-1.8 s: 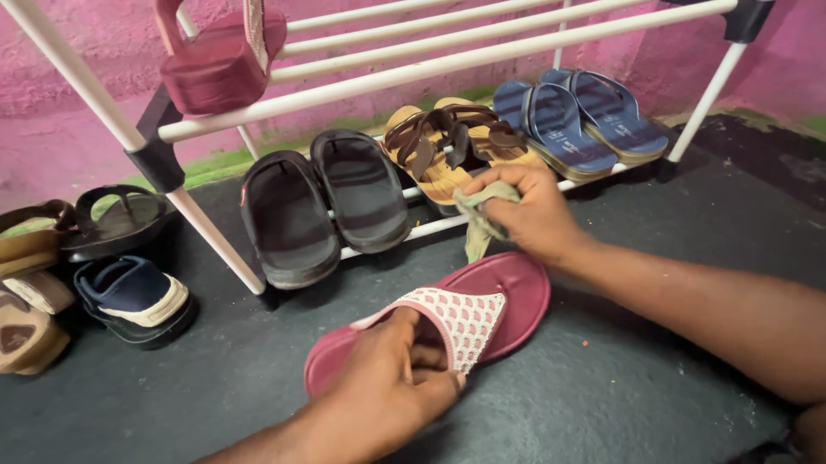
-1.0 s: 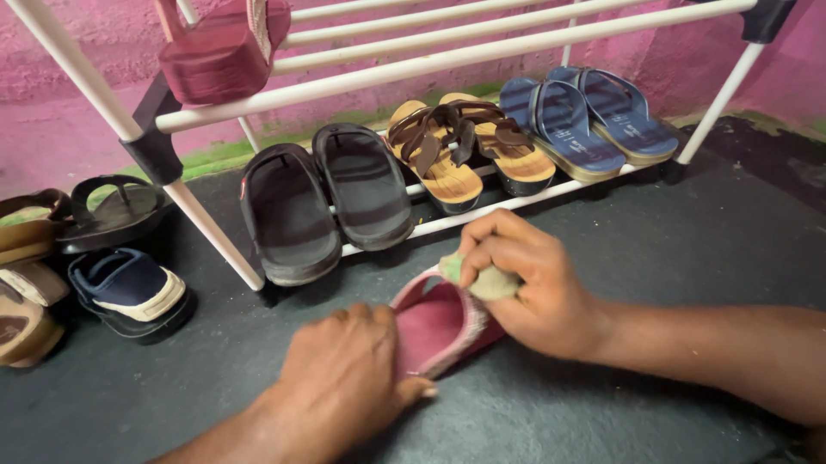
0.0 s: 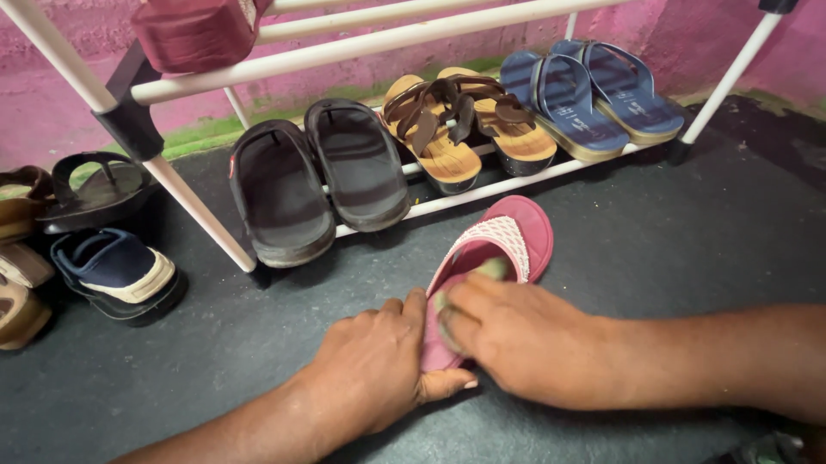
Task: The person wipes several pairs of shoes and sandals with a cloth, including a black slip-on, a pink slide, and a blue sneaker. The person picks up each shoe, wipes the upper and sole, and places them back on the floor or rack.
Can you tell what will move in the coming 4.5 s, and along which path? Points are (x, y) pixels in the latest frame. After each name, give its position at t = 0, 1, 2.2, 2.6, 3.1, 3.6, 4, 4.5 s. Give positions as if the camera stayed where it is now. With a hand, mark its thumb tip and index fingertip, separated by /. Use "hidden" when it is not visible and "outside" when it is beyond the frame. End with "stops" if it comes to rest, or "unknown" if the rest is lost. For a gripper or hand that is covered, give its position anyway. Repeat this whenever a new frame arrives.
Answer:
pink sandal with white patterned strap: (478, 281) (434, 299) (467, 163) outside outside outside (298, 24) (298, 24)
pale green cloth: (470, 287) (496, 255) (595, 265) stops
left hand: (468, 389)/(410, 301) (401, 391)/(351, 318) (443, 322)/(377, 221) (390, 48)/(290, 47) outside (341, 83)/(258, 16) (266, 313)/(163, 210) (129, 371)/(1, 292)
right hand: (474, 354)/(461, 332) (512, 263)/(502, 250) (551, 319)/(521, 234) (406, 25)/outside outside outside (253, 299)/(191, 202) (132, 381)/(79, 307)

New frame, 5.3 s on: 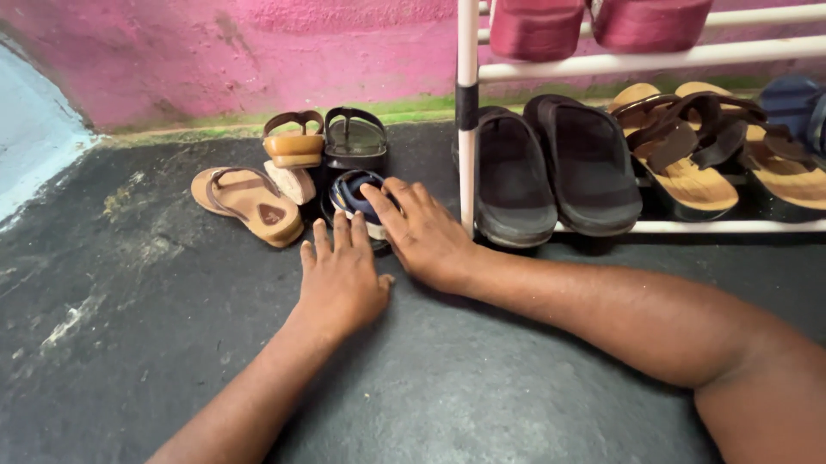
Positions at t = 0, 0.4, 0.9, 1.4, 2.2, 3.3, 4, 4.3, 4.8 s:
pale green cloth: outside outside outside outside outside (573, 327) (590, 311) (601, 312) (615, 288)
small blue sneaker: (359, 202) (371, 214) (383, 248) (486, 298) (584, 319) (588, 310) (559, 313) (563, 305) (561, 297)
small blue sneaker: (290, 180) (288, 179) (310, 236) (348, 320) stops
tan wedge sandal with brown straps: (293, 139) (293, 139) (315, 174) (320, 191) stops
tan wedge sandal with brown straps: (246, 202) (234, 189) (242, 223) stops
left hand: (383, 277)/(353, 212) (343, 215)/(320, 165) (352, 251)/(331, 264) (519, 371)/(487, 268) (607, 356)/(578, 281) (571, 312)/(578, 319) (573, 325)/(579, 309) (571, 324)/(577, 313) (549, 307)/(566, 292)
right hand: (390, 234)/(368, 185) (385, 242)/(364, 212) (390, 283)/(369, 252) (533, 353)/(510, 333) outside (604, 386)/(587, 363) (618, 321)/(614, 309) (622, 319)/(627, 295) (628, 292)/(629, 267)

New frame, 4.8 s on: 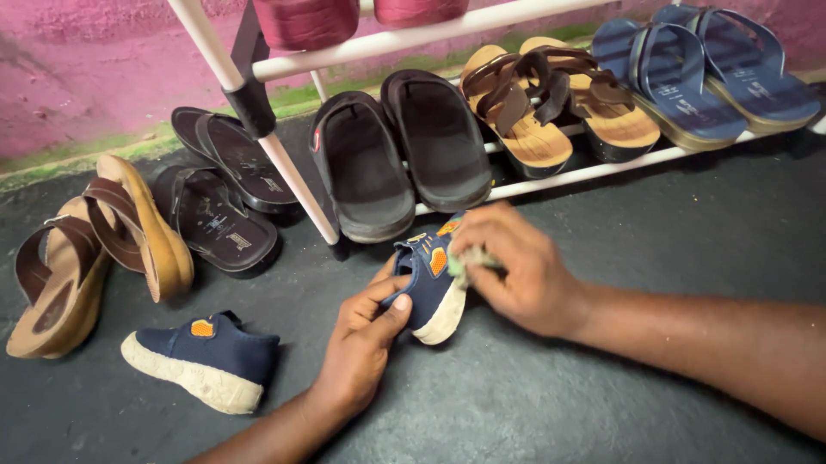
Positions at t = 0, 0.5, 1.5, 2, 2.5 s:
pale green cloth: (470, 263) (475, 270) (470, 251) (488, 251) (459, 281)
small blue sneaker: (434, 280) (442, 291) (442, 291) (437, 288) (439, 315)
left hand: (405, 298)/(424, 278) (428, 320)/(449, 297) (422, 311)/(440, 286) (420, 330)/(443, 303) (441, 337)/(442, 305)
right hand: (464, 270)/(456, 247) (465, 273)/(455, 254) (473, 260)/(456, 237) (482, 245)/(469, 225) (471, 297)/(451, 269)

